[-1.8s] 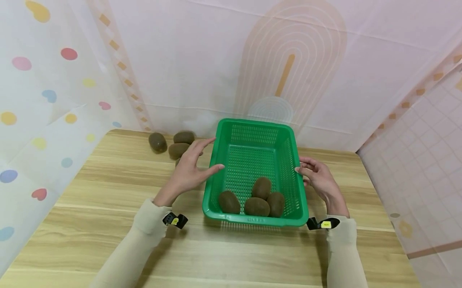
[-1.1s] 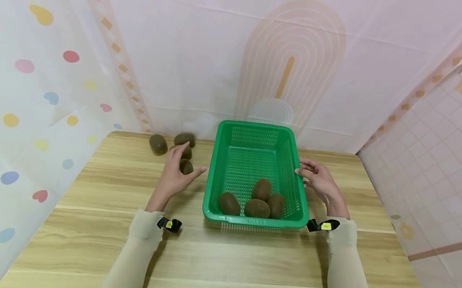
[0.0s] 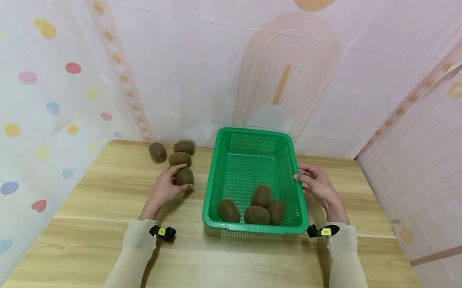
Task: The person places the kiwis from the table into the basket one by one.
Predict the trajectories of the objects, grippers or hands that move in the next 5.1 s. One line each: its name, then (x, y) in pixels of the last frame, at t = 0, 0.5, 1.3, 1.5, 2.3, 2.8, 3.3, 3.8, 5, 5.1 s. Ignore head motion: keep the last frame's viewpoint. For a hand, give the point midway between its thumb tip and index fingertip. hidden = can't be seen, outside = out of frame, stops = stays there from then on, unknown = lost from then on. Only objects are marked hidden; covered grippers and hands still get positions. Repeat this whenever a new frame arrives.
brown kiwi: (185, 178) (185, 176) (191, 166) (193, 165) (210, 168) (219, 174) (246, 162) stops
left hand: (179, 173) (179, 172) (184, 164) (187, 163) (203, 167) (213, 174) (205, 167) (187, 157) (174, 155) (173, 155)

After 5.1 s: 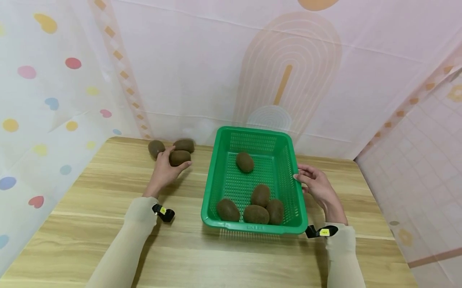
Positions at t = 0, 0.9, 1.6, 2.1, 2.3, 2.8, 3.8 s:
brown kiwi: (180, 158) (181, 160) (186, 157) (191, 153) (192, 151) (199, 151) (243, 197)
left hand: (172, 153) (172, 157) (177, 156) (183, 151) (185, 149) (191, 150) (216, 159)

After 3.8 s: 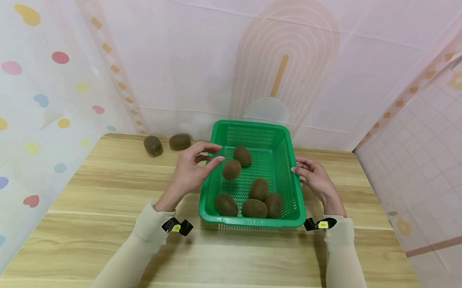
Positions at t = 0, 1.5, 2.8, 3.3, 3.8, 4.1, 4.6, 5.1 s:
brown kiwi: (153, 146) (153, 146) (151, 145) (151, 146) (152, 146) (153, 147) (159, 145) (169, 143)
left hand: (212, 154) (177, 137) (146, 139) (145, 142) (145, 143) (146, 143) (151, 143) (161, 141)

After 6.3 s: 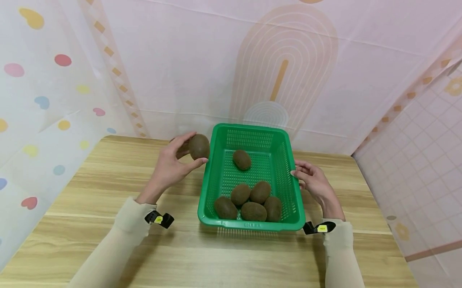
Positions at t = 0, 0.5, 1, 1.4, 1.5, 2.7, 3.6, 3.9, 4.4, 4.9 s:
brown kiwi: (199, 147) (212, 154) (227, 176) stops
left hand: (192, 147) (206, 154) (208, 158) (198, 148) (195, 147) (169, 136) (172, 141) (172, 143) stops

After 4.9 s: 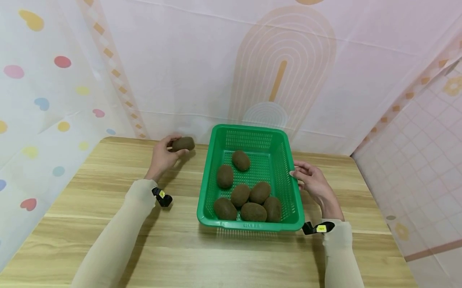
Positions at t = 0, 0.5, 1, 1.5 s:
brown kiwi: (183, 144) (189, 139) (197, 136) (211, 139)
left hand: (175, 143) (180, 139) (189, 136) (202, 139)

